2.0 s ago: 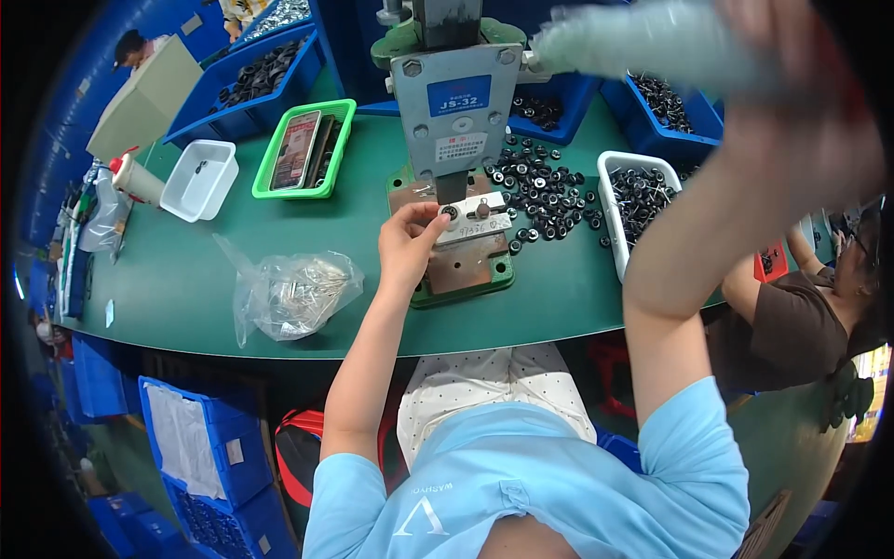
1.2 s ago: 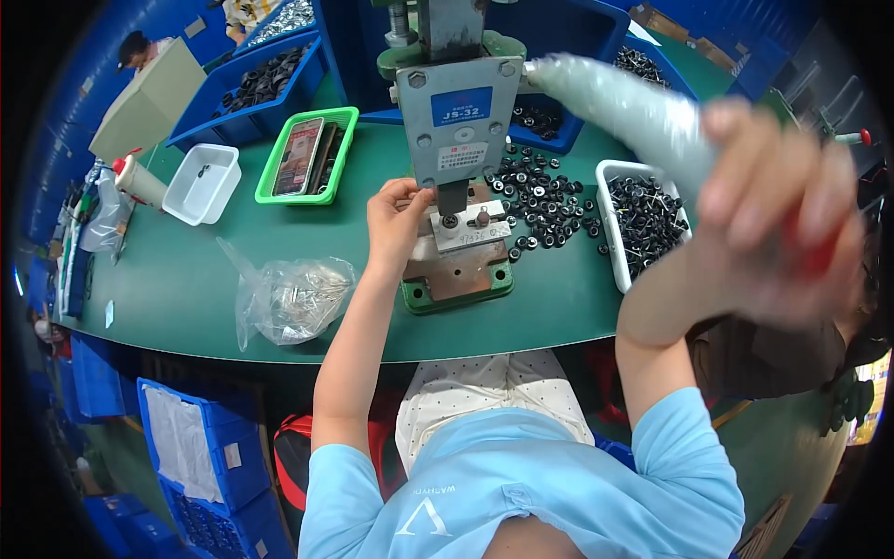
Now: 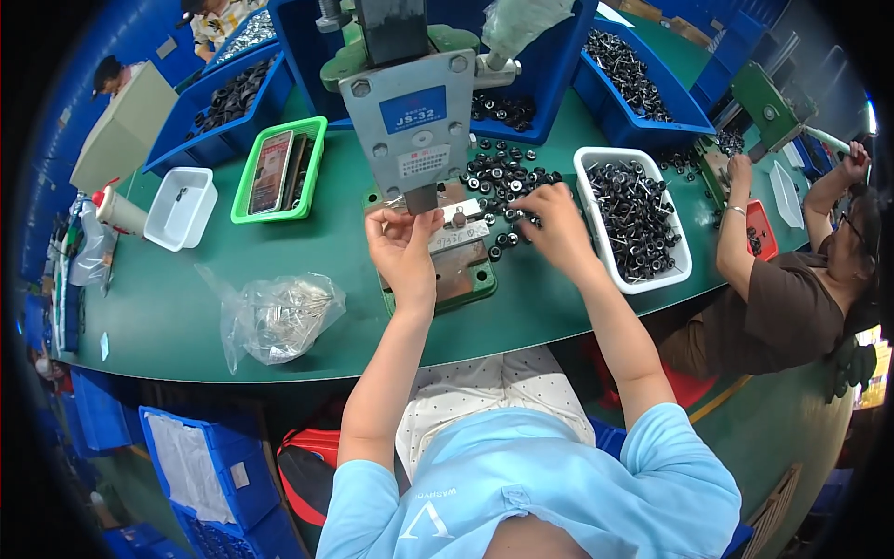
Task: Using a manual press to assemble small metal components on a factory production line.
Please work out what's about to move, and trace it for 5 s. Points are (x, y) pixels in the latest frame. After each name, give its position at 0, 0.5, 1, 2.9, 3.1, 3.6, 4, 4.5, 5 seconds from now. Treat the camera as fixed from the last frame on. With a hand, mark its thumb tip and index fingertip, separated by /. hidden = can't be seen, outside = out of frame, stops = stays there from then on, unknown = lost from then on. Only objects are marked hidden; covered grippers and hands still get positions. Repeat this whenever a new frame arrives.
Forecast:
plastic-wrapped press lever with red knob: (525, 18) (525, 18) (525, 18) (533, 1) (637, 114) (570, 178) (630, 0) outside (512, 37)
small black round cap: hidden hidden (489, 220) (426, 224) stops
left hand: (424, 209)/(402, 214) (429, 218)/(400, 222) (428, 222)/(401, 229) (429, 229)/(413, 214) (429, 232)/(414, 218) (392, 207)/(388, 183) (403, 190)/(407, 179) (354, 181)/(347, 171) (391, 267)/(388, 253)
right hand: (525, 223)/(516, 206) (507, 248)/(495, 233) (502, 229)/(496, 213) unknown

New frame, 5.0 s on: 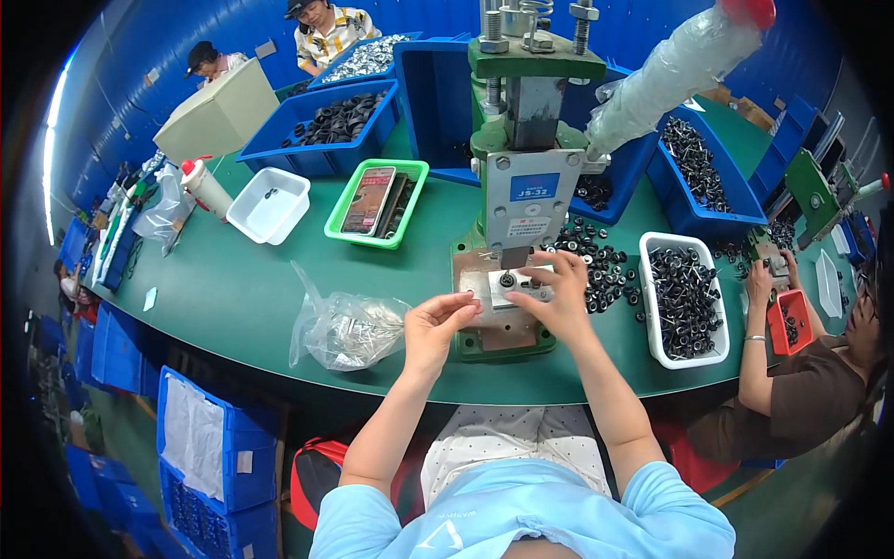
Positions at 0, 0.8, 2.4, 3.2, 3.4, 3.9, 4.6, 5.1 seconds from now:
small black round cap: hidden hidden hidden hidden hidden (561, 286) (524, 273) (507, 280)
left hand: (471, 308)/(469, 296) (509, 285)/(512, 281) (561, 357)/(545, 355) (486, 505)/(611, 466) (568, 526)/(673, 472) (502, 292)/(504, 292) (483, 271)/(482, 269) (501, 283)/(499, 275)
right hand: (517, 291)/(524, 272) (699, 272)/(703, 264) (574, 286)/(574, 279) (572, 286)/(571, 282) (582, 284)/(582, 279) (568, 294)/(567, 281) (531, 281)/(530, 269) (608, 216)/(600, 202)

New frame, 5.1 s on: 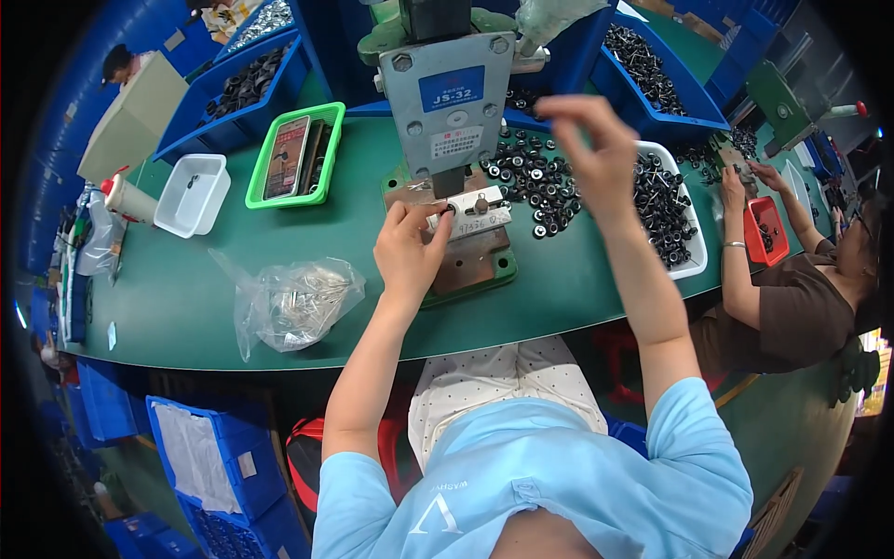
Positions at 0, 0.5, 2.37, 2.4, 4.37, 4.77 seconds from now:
plastic-wrapped press lever with red knob: (559, 14) (664, 10) (549, 4) (549, 4) hidden (619, 155)
left hand: (443, 216)/(438, 207) (442, 221)/(434, 218) (423, 234)/(425, 227) (433, 232)/(433, 223) (451, 217)/(437, 212) (414, 220)/(412, 206)

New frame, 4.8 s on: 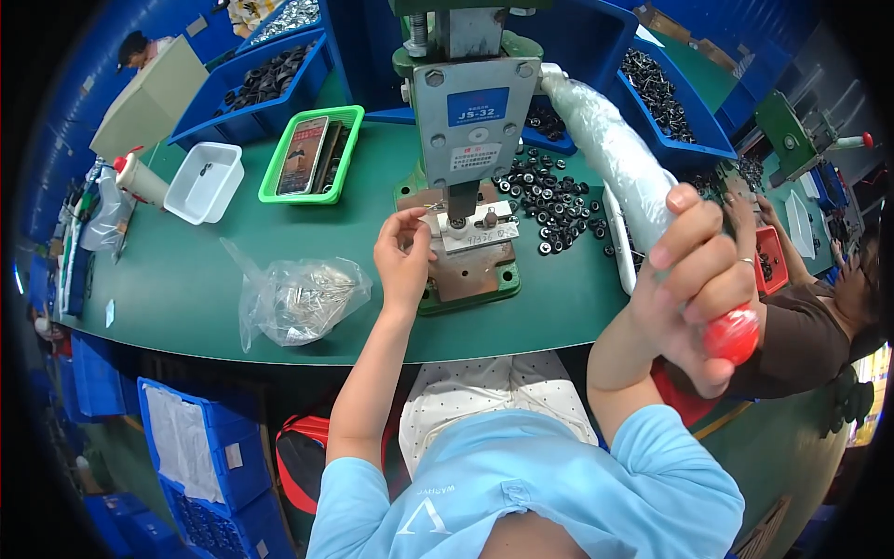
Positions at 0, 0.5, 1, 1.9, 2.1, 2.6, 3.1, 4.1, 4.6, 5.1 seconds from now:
plastic-wrapped press lever with red knob: (631, 179) (685, 139) (590, 20) (587, 32) (587, 32) (587, 32) (587, 32) (587, 32) (587, 32) (608, 100)
small black round cap: (457, 222) (457, 222) (457, 222) (455, 221) (458, 219) (639, 191) hidden hidden hidden hidden
small black round cap: hidden hidden hidden hidden hidden hidden hidden (488, 215) (460, 220) (457, 220)
left hand: (425, 226)/(425, 212) (436, 204)/(434, 192) (419, 194)/(414, 184) (421, 204)/(421, 198) (405, 222)/(405, 206) (461, 215)/(426, 202) (459, 213)/(418, 195) (429, 237)/(420, 225) (461, 229)/(450, 212) (459, 227)/(434, 208)
right hand: (713, 398)/(698, 311) (779, 274)/(753, 203) (653, 21)/outside (465, 226)/(466, 213) (484, 219)/(488, 204) (612, 179)/(614, 169) (520, 206)/(515, 197) (496, 219)/(496, 204) (538, 203)/(523, 183) unknown

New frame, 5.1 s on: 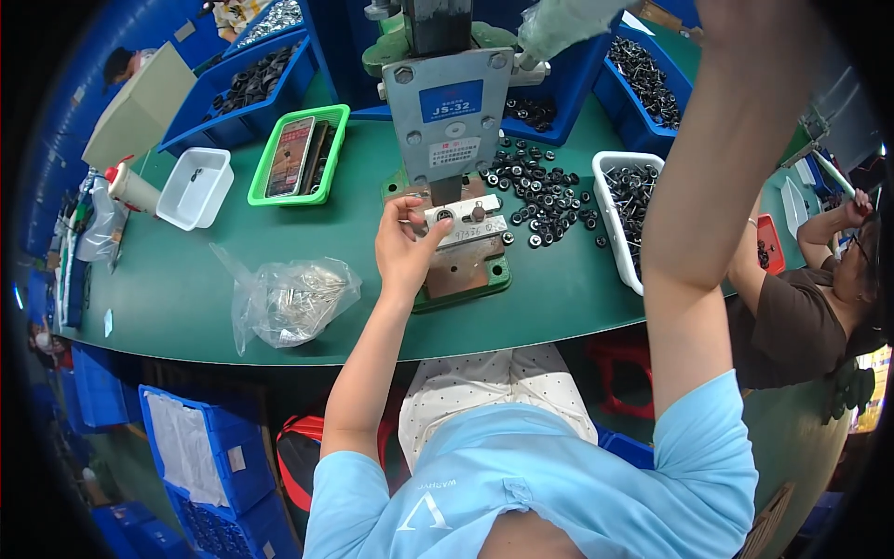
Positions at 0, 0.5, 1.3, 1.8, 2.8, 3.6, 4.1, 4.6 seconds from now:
plastic-wrapped press lever with red knob: (585, 88) (604, 184) (565, 20) (565, 20) (565, 20) (565, 20) (565, 20) (651, 7)
small black round cap: hidden hidden hidden hidden hidden (468, 207) (446, 216) (445, 215)
left hand: (447, 224)/(421, 205) (413, 207)/(415, 203) (394, 226)/(394, 221) (447, 206)/(445, 203) (413, 208)/(410, 185) (412, 221)/(404, 203) (445, 222)/(433, 209) (442, 221)/(419, 201)

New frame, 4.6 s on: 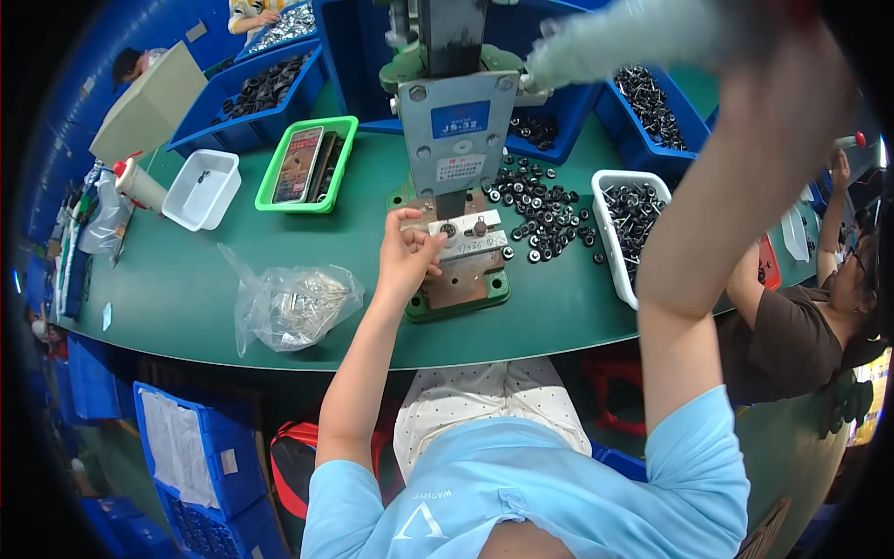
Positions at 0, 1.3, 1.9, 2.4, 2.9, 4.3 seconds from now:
plastic-wrapped press lever with red knob: (650, 35) hidden (572, 34) (572, 34) (572, 34) hidden
small black round cap: hidden hidden hidden hidden (497, 208) (452, 229)
left hand: (445, 235)/(422, 214) (483, 222)/(492, 218) (448, 248)/(449, 247) (442, 221)/(444, 229) (413, 253)/(412, 241) (451, 230)/(439, 221)

